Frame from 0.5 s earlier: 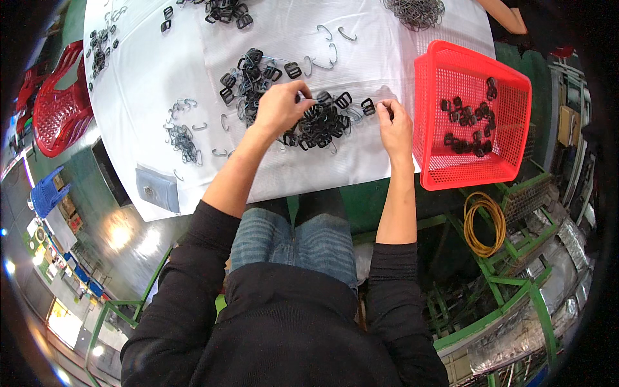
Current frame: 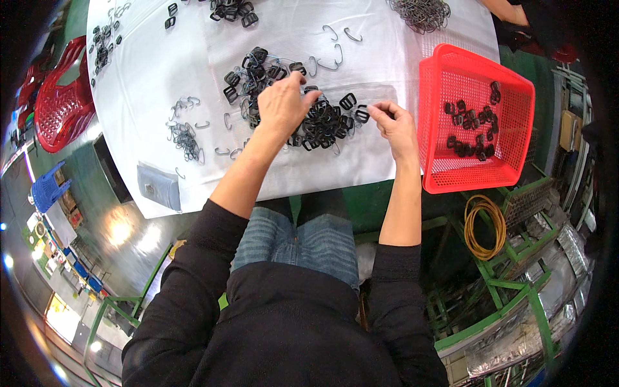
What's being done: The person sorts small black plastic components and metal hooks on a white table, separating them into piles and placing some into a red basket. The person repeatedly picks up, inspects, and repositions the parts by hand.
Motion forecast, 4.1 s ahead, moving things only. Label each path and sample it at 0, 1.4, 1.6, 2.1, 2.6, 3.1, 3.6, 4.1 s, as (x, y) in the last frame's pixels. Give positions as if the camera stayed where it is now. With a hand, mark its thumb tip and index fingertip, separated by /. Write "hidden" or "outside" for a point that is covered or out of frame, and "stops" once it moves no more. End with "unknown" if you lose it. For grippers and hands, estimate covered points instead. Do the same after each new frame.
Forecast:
black plastic buckle: (298, 69) (304, 71) (323, 90) hidden hidden hidden hidden hidden
left hand: (316, 93)/(301, 82) (247, 98)/(247, 98) (233, 102)/(242, 96) (455, 96)/(442, 63) (316, 107)/(318, 92) (311, 107)/(312, 105) (297, 89)/(303, 85) (282, 72)/(286, 66)
right hand: (371, 109)/(375, 109) (297, 79)/(310, 74) (326, 94)/(337, 95) (481, 120)/(499, 117) (339, 110)/(343, 98) (355, 95)/(357, 92) (349, 81)/(353, 82) (342, 83)/(351, 81)

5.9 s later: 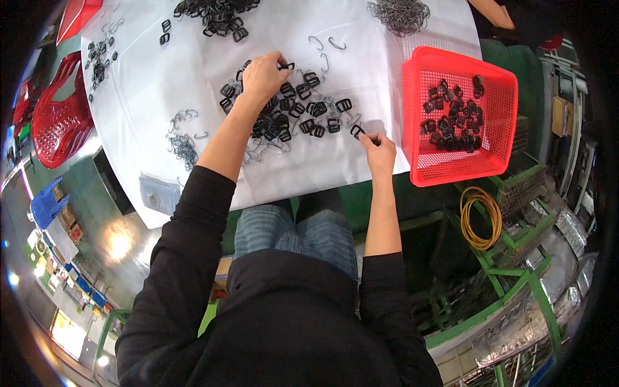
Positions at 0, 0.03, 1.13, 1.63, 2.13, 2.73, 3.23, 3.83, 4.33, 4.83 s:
black plastic buckle: (357, 132) (356, 131) (377, 130) hidden hidden hidden hidden hidden hidden hidden
black plastic buckle: (286, 67) (286, 67) (349, 112) hidden hidden hidden hidden hidden hidden hidden
bunch of black buckles: hidden hidden hidden (371, 146) (342, 79) (342, 97) (342, 115) (351, 115) (360, 116) hidden
left hand: (293, 74)/(280, 64) (293, 74)/(281, 64) (342, 110)/(348, 112) (327, 98)/(321, 85) (298, 98)/(290, 91) (288, 77)/(284, 76) (278, 90)/(275, 89) (262, 90)/(259, 90) (297, 105)/(287, 97) (278, 108)/(267, 106)
right hand: (360, 135)/(367, 140) (360, 134)/(365, 139) (357, 118)/(361, 120) (380, 137)/(371, 129) (328, 78)/(336, 78) (330, 93)/(330, 93) (325, 109)/(325, 106) (301, 97)/(306, 82) (355, 99)/(349, 100) (317, 129)/(323, 124)

